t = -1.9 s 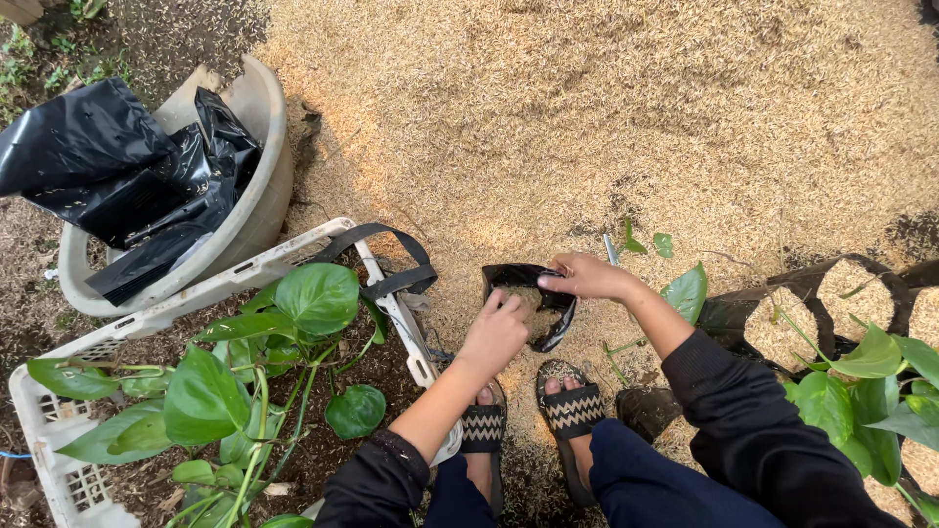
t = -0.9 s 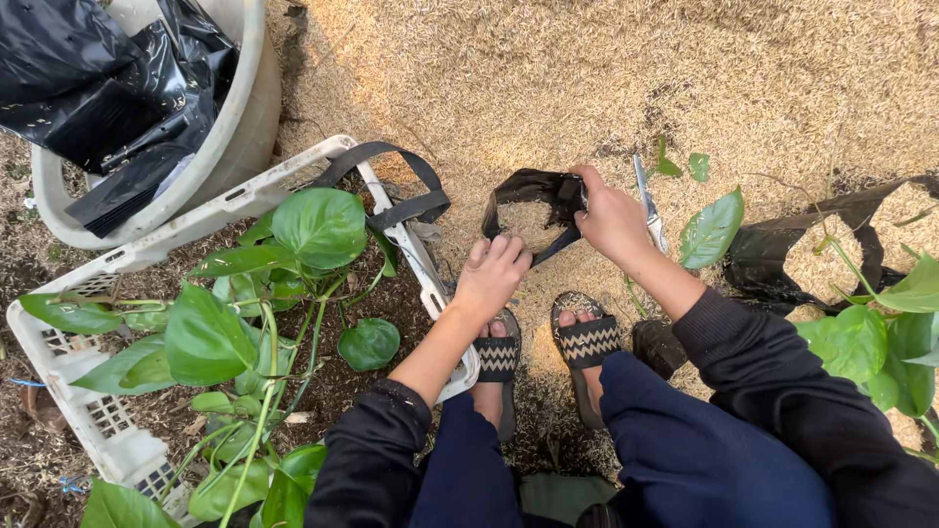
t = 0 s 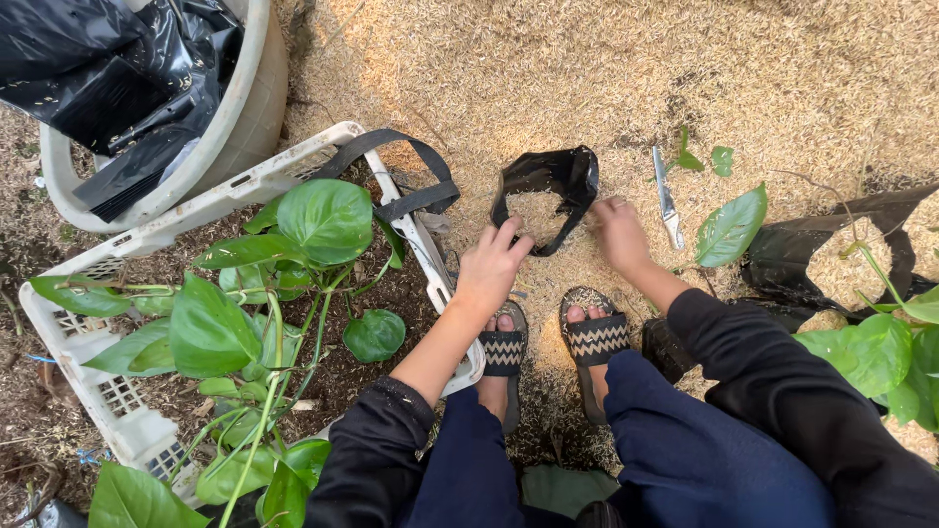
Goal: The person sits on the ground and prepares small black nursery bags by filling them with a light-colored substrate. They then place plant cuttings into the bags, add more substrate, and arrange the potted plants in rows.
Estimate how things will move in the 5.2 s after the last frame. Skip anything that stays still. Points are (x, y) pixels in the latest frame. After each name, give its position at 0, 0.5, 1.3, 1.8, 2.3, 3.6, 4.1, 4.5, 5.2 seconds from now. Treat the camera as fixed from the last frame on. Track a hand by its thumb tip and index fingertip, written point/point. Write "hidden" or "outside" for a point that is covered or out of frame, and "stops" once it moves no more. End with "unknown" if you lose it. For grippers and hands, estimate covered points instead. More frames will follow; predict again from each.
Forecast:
small black nursery bag: (544, 199) (548, 200) (541, 203) (547, 204) (536, 205) (557, 209) (547, 214) (531, 235) (539, 239)
left hand: (512, 260)/(525, 242) (519, 251)/(533, 238) (506, 255)/(517, 239) (505, 260)/(518, 245) (507, 258)/(518, 245) (516, 243)/(499, 194) (547, 287)/(522, 254) (510, 284)/(499, 275) (495, 253)/(479, 214)
right hand: (593, 223)/(590, 202) (568, 133)/(555, 124) (560, 141)/(555, 106) (517, 229)/(513, 197) (472, 115)/(478, 27) (542, 238)/(526, 216) (550, 160)/(528, 151) (505, 203)/(485, 140) (538, 193)/(512, 181)

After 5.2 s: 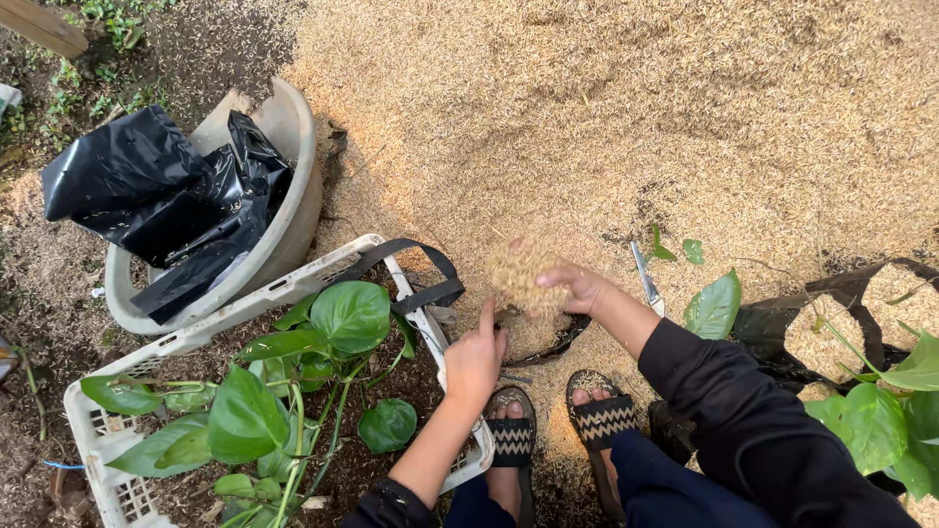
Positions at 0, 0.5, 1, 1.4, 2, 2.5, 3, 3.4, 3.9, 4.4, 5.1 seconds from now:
small black nursery bag: (540, 323) (536, 322) (541, 321) (538, 329) (539, 331) (544, 335) (539, 333) (541, 329) (538, 340) stops
left hand: (501, 337)/(485, 303) (499, 311)/(493, 311) (505, 314)/(496, 316) (502, 317)/(493, 317) (503, 316)/(491, 315) (497, 316)/(490, 310) (501, 329)/(490, 312) (495, 331)/(484, 311) (501, 336)/(489, 314) (508, 328)/(494, 313) (506, 321)/(497, 307)
right hand: (535, 282)/(512, 273) (518, 335)/(528, 294) (538, 326)/(526, 308) (582, 283)/(555, 237) (578, 265)/(589, 235) (560, 353)/(522, 338) (536, 341)/(511, 324) (544, 348)/(516, 335) (542, 328)/(514, 333) (556, 302)/(533, 282) (546, 357)/(520, 340)

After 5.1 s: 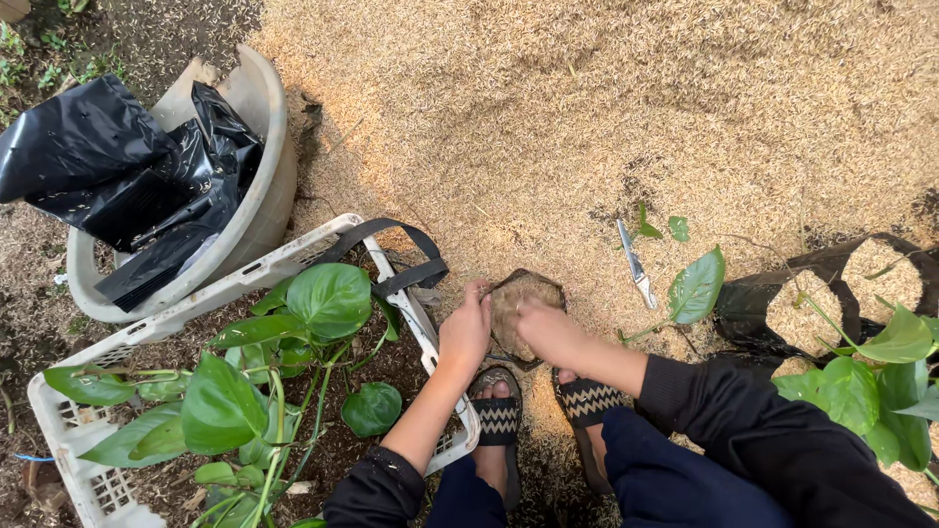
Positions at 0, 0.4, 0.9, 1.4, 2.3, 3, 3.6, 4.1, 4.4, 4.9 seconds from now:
small black nursery bag: (524, 315) (526, 318) (527, 320) (531, 319) (525, 317) (528, 320) (533, 322) (546, 326) stops
left hand: (489, 298)/(480, 284) (492, 303)/(483, 280) (490, 304)/(481, 281) (502, 307)/(491, 293) (541, 356)/(509, 319) (532, 341)/(518, 308) (528, 357)/(509, 335) (477, 355)/(475, 329) (415, 428)/(406, 421) outside
right hand: (529, 333)/(504, 317) (529, 327)/(509, 309) (577, 324)/(556, 280) (537, 296)/(535, 286) (546, 319)/(531, 319) (554, 325)/(538, 317) (560, 325)/(551, 315) (546, 313)/(521, 304) (631, 236)/(631, 232) (646, 277)/(667, 266)

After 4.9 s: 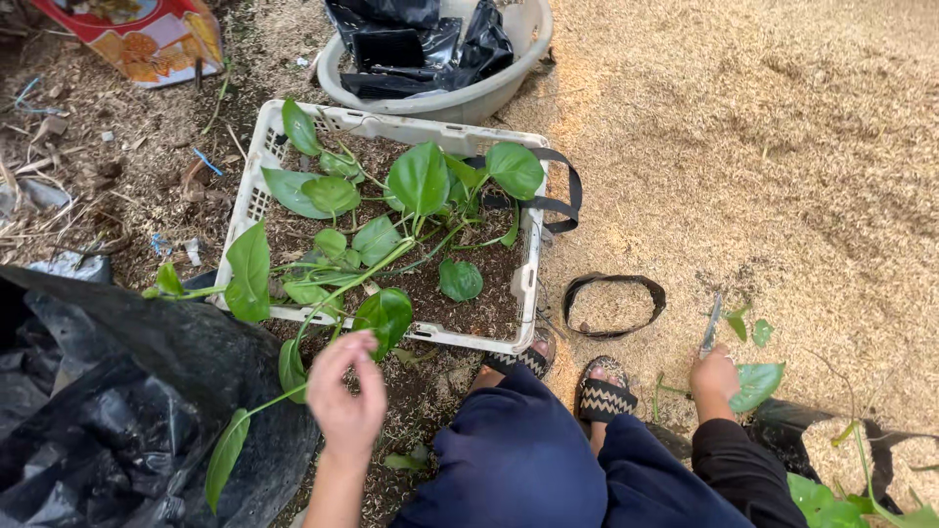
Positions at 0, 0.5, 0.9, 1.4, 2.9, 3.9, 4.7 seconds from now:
small silver knife: (712, 326) (742, 349) (746, 368) (469, 395) (289, 414) outside outside
leafy pothos vines: (381, 227) (381, 227) (389, 223) (409, 208) (344, 257) (342, 280) (332, 282)
two-leaf pothos cutting: hidden hidden hidden hidden (172, 522) outside outside
left hand: (368, 350)/(358, 339) (246, 365)/(234, 347) (307, 275)/(321, 280) (352, 158)/(361, 152) (286, 415)/(293, 365) (273, 488)/(269, 486) (265, 477)/(250, 475)
right hand: (697, 343)/(719, 348) (721, 334)/(709, 334) (738, 330)/(706, 328) (506, 339)/(502, 296) (356, 330)/(349, 335) (349, 422)/(326, 380) (339, 444)/(300, 392)

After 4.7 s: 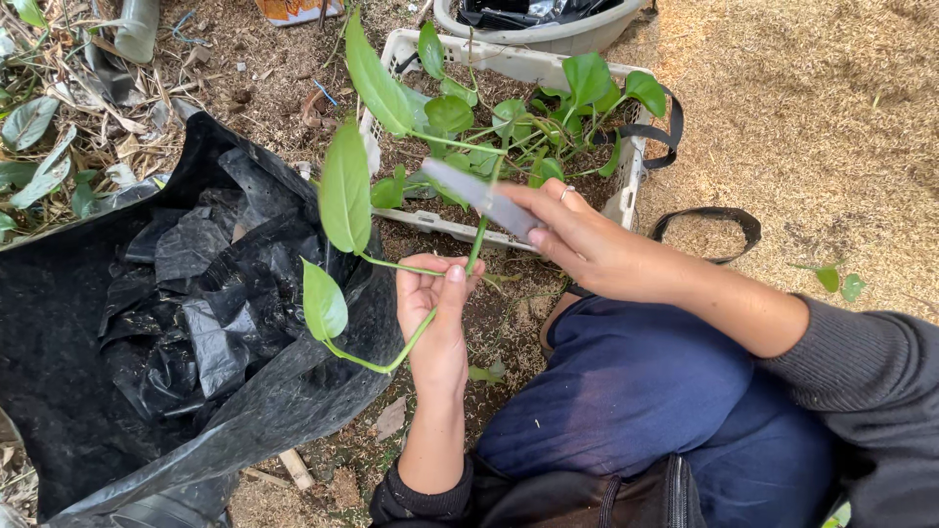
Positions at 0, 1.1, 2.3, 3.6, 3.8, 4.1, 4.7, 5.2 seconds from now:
small silver knife: (499, 208) (487, 261) (636, 142) (817, 207) (811, 219) (769, 208) (899, 237) (810, 290)
leafy pothos vines: (506, 129) (511, 140) (504, 125) (540, 118) (513, 127) (514, 143) (500, 152) (500, 152)
two-leaf pothos cutting: (389, 301) (392, 308) (487, 209) (807, 207) (803, 226) (773, 224) (884, 233) (799, 258)
left hand: (457, 268)/(445, 265) (486, 285)/(459, 276) (593, 261)/(574, 234) (712, 153)/(722, 85) (604, 153)/(626, 127) (499, 245)/(514, 260) (662, 258)/(673, 255) (642, 209)/(649, 209)
right hand: (530, 236)/(499, 193) (518, 281)/(487, 244) (604, 184)/(561, 176) (766, 234)/(769, 240) (761, 241)/(765, 249) (727, 236)/(729, 243) (843, 239)/(841, 245) (774, 315)/(816, 279)

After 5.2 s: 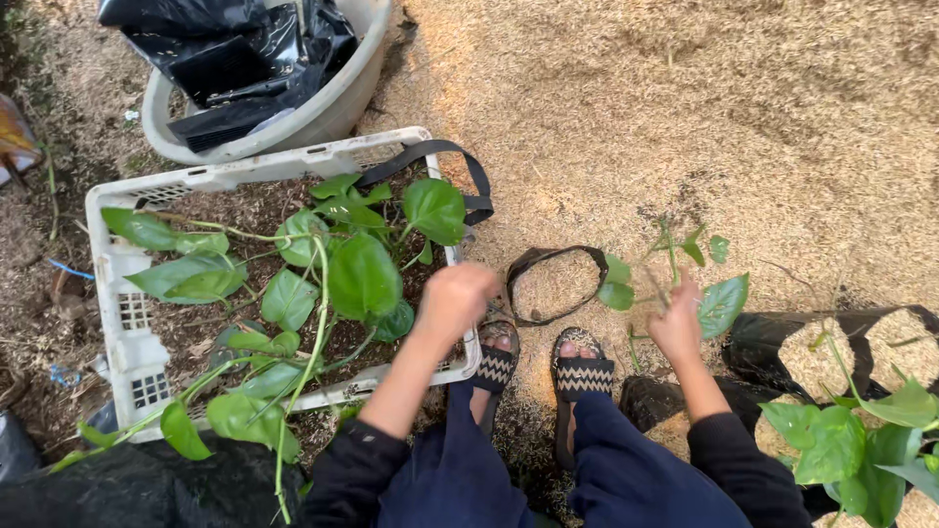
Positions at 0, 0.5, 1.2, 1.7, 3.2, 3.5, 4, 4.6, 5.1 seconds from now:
small silver knife: (679, 286) (650, 307) stops
leafy pothos vines: (308, 290) (204, 275) (189, 275) (204, 276) (215, 282) stops
two-leaf pothos cutting: (657, 261) (639, 270) stops
left hand: (482, 289)/(489, 288) (238, 271)/(272, 239) (264, 301)/(259, 273) (282, 308)/(300, 288) (291, 308)/(304, 304) (453, 326)/(463, 325) (542, 274)/(539, 258) (544, 288)/(532, 253) (549, 293)/(530, 253)
right hand: (659, 315)/(682, 266) (601, 297)/(585, 270) (373, 369)/(376, 325) (403, 365)/(399, 337) (562, 292)/(558, 268) (575, 304)/(550, 291) (565, 248)/(560, 238) (574, 312)/(556, 291) (570, 306)/(561, 296)

